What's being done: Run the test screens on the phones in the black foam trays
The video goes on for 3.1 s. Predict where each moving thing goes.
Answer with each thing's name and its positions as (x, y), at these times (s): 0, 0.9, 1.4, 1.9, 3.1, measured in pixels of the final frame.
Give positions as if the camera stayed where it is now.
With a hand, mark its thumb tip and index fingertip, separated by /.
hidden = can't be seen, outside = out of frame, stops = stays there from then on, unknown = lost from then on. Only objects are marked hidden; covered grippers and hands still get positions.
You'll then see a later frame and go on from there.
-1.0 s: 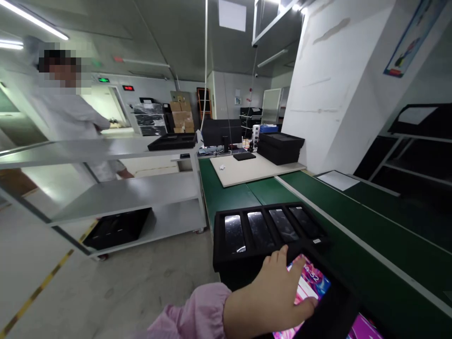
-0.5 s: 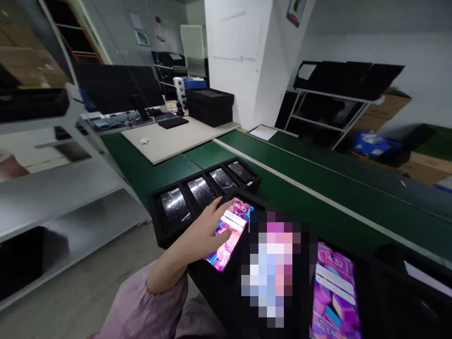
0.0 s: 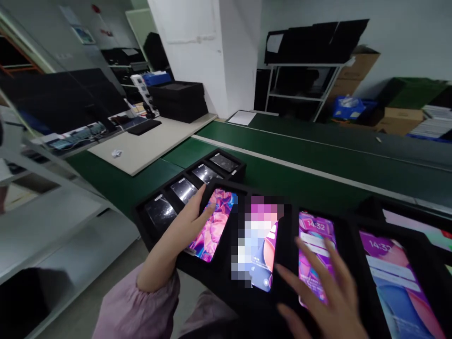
black foam tray with four phones: (290, 254) (278, 260) hidden hidden (281, 253)
left hand: (213, 200)/(202, 184) (213, 212)/(203, 194) unknown
right hand: (291, 299)/(278, 272) (448, 337)/(414, 310) outside outside (271, 279)/(261, 264)

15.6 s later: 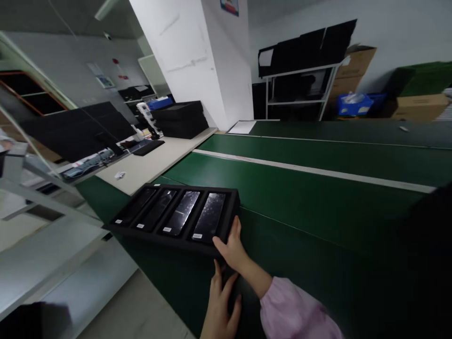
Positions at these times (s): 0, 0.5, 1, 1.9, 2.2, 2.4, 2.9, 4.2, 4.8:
black foam tray with four phones: (172, 211) (187, 211) (293, 269) (289, 262) stops
left hand: (230, 290)/(236, 273) (232, 223)/(229, 216) (211, 234)/(214, 223) (239, 238)/(236, 212) (239, 237)/(237, 212) (240, 238)/(237, 213) (240, 238)/(236, 213) (239, 225)/(233, 215) (244, 214)/(240, 202)
right hand: (210, 234)/(226, 212) (250, 212)/(250, 192) unknown

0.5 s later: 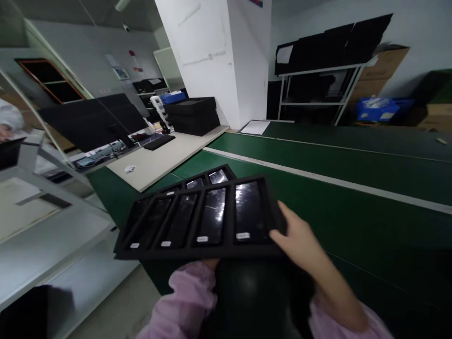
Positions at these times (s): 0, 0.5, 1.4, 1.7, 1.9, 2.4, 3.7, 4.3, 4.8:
black foam tray with four phones: (198, 218) (318, 301) (312, 290) stops
left hand: (244, 235)/(241, 226) (225, 249)/(225, 233) (253, 253)/(250, 223) (253, 253)/(251, 223) (254, 254)/(251, 224) (253, 254)/(250, 225) (254, 240)/(246, 226) (260, 228)/(254, 213) (251, 236)/(242, 210)

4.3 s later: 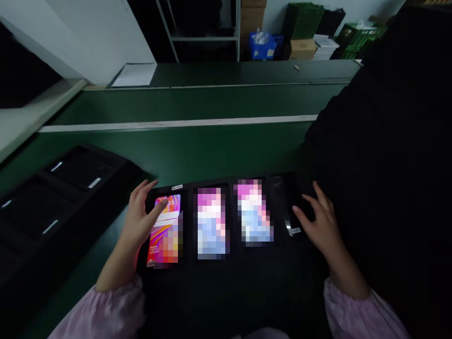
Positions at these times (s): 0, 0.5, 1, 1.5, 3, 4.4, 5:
left hand: (166, 197)/(158, 183) (160, 210)/(145, 186) (156, 201)/(146, 186) (155, 207)/(143, 190) (157, 215)/(142, 191) (147, 249)/(142, 201) (150, 242)/(140, 200)
right hand: (293, 205)/(297, 197) (253, 228)/(246, 217) (253, 223)/(245, 221) (301, 214)/(294, 206) (211, 259)/(203, 251) (238, 229)/(232, 236) (296, 219)/(288, 226)

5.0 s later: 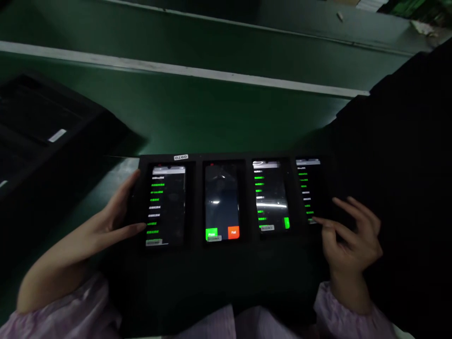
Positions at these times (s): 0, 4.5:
black foam tray with four phones: (247, 200) (245, 214)
left hand: (146, 220)/(131, 167) (94, 226)/(82, 186)
right hand: (326, 214)/(313, 219) (397, 235)/(388, 222)

